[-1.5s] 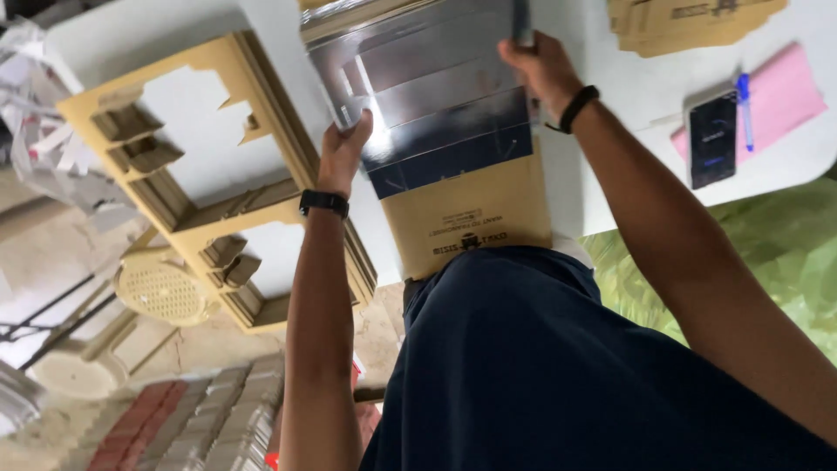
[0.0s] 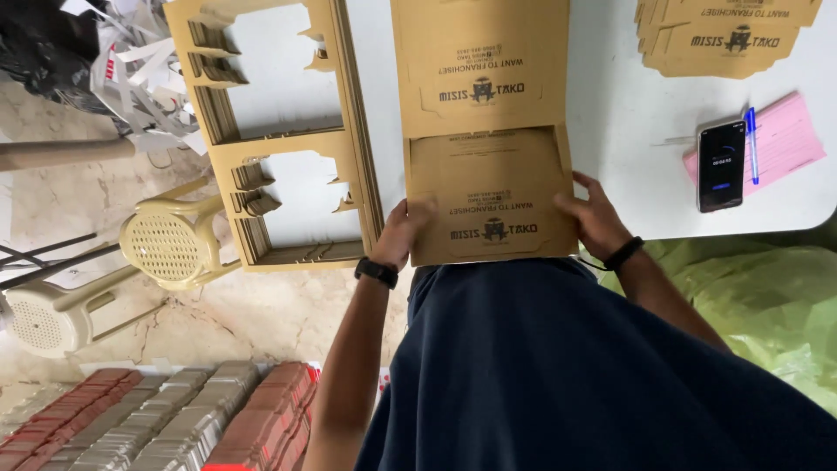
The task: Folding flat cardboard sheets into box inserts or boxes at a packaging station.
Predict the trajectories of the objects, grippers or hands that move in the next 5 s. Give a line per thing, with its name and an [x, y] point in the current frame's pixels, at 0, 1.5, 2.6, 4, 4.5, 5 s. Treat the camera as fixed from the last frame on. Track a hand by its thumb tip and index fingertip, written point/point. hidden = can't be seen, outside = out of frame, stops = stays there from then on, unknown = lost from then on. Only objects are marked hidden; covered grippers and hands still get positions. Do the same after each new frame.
stack of printed brown cardboard sheets: [484, 124] [480, 149] [485, 142] [492, 105] [487, 123] [484, 142]
left hand: [438, 210]/[431, 197] [425, 250]/[412, 233] [423, 209]/[424, 204] [423, 115]/[422, 130] [406, 202]/[398, 161] [435, 240]/[427, 224]
right hand: [555, 192]/[575, 170] [536, 260]/[566, 217] [579, 202]/[581, 185] [569, 99]/[568, 89] [586, 191]/[568, 163] [563, 214]/[566, 202]

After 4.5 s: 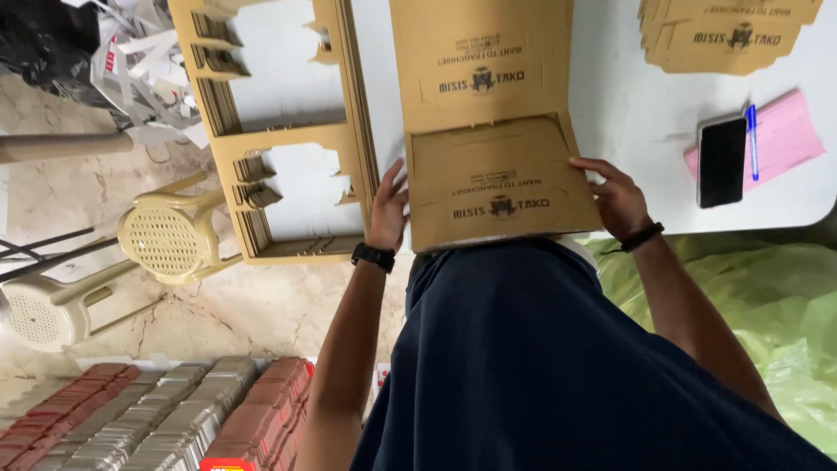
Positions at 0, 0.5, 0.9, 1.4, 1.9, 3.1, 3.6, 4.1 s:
stack of printed brown cardboard sheets: [488, 120] [484, 139] [488, 153] [487, 145] [481, 131] stops
left hand: [407, 197]/[399, 158] [435, 237]/[426, 221] [435, 233]/[429, 225] [444, 229]/[430, 227] [451, 227]/[437, 231] [442, 205]/[433, 198] [436, 193]/[419, 214] [439, 194]/[423, 212]
right hand: [584, 189]/[567, 161] [561, 211]/[564, 200] [448, 246]/[460, 257] [449, 237]/[464, 247] [451, 228]/[454, 239] [424, 188]/[439, 175] [440, 207]/[452, 217] [445, 206]/[452, 220]

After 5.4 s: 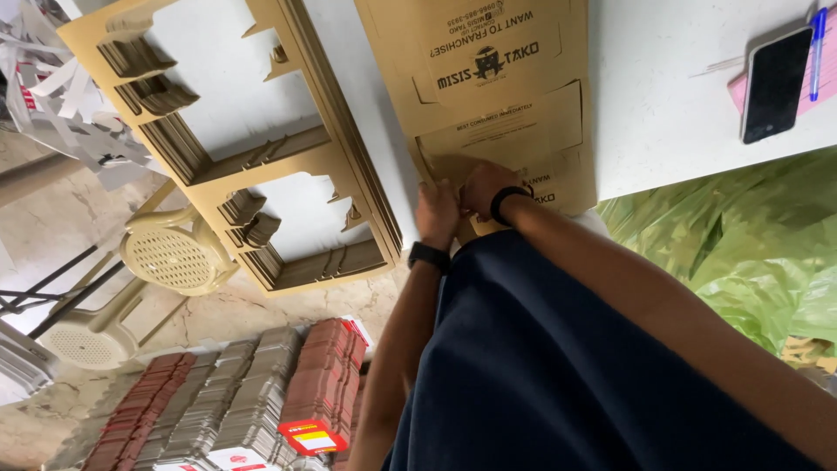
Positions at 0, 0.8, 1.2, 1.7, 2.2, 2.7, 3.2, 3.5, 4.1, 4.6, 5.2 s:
stack of printed brown cardboard sheets: [494, 98] [491, 98] [495, 96] [513, 108] [489, 84] [487, 86] [480, 85] [477, 85] [497, 86] [489, 99] [490, 98]
left hand: [444, 183]/[438, 193] [457, 191]/[434, 193] [471, 233]/[436, 206] [498, 262]/[431, 221] [576, 145]/[512, 92] [573, 180]/[544, 110] [573, 196]/[550, 110] [570, 191]/[546, 106] [563, 182]/[538, 109] [567, 163]/[525, 105] [541, 172]/[529, 102]
right hand: [467, 203]/[472, 211] [463, 197]/[464, 206] [470, 193]/[506, 204] [594, 175]/[569, 178] [558, 178]/[556, 183] [562, 170]/[571, 165] [574, 179]/[567, 186] [571, 175]/[567, 189] [592, 153]/[597, 154] [559, 165]/[587, 175] [559, 164]/[586, 168]

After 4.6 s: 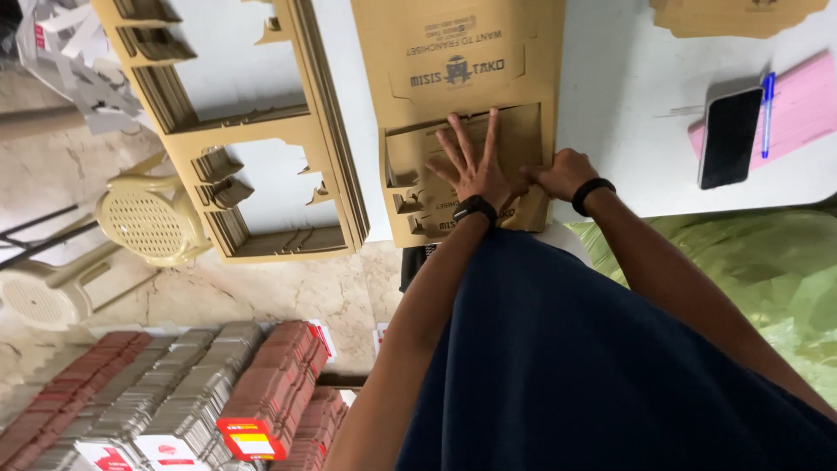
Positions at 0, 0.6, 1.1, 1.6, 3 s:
stack of printed brown cardboard sheets: [460, 102] [462, 102] [458, 99] [461, 100] [470, 125]
left hand: [527, 175]/[491, 111] [500, 178]/[492, 105] [523, 176]/[488, 109] [528, 180]/[492, 109] [494, 229]/[489, 213]
right hand: [518, 174]/[544, 189] [520, 175]/[546, 186] [515, 169]/[546, 196] [539, 152]/[537, 172] [486, 227]/[504, 232]

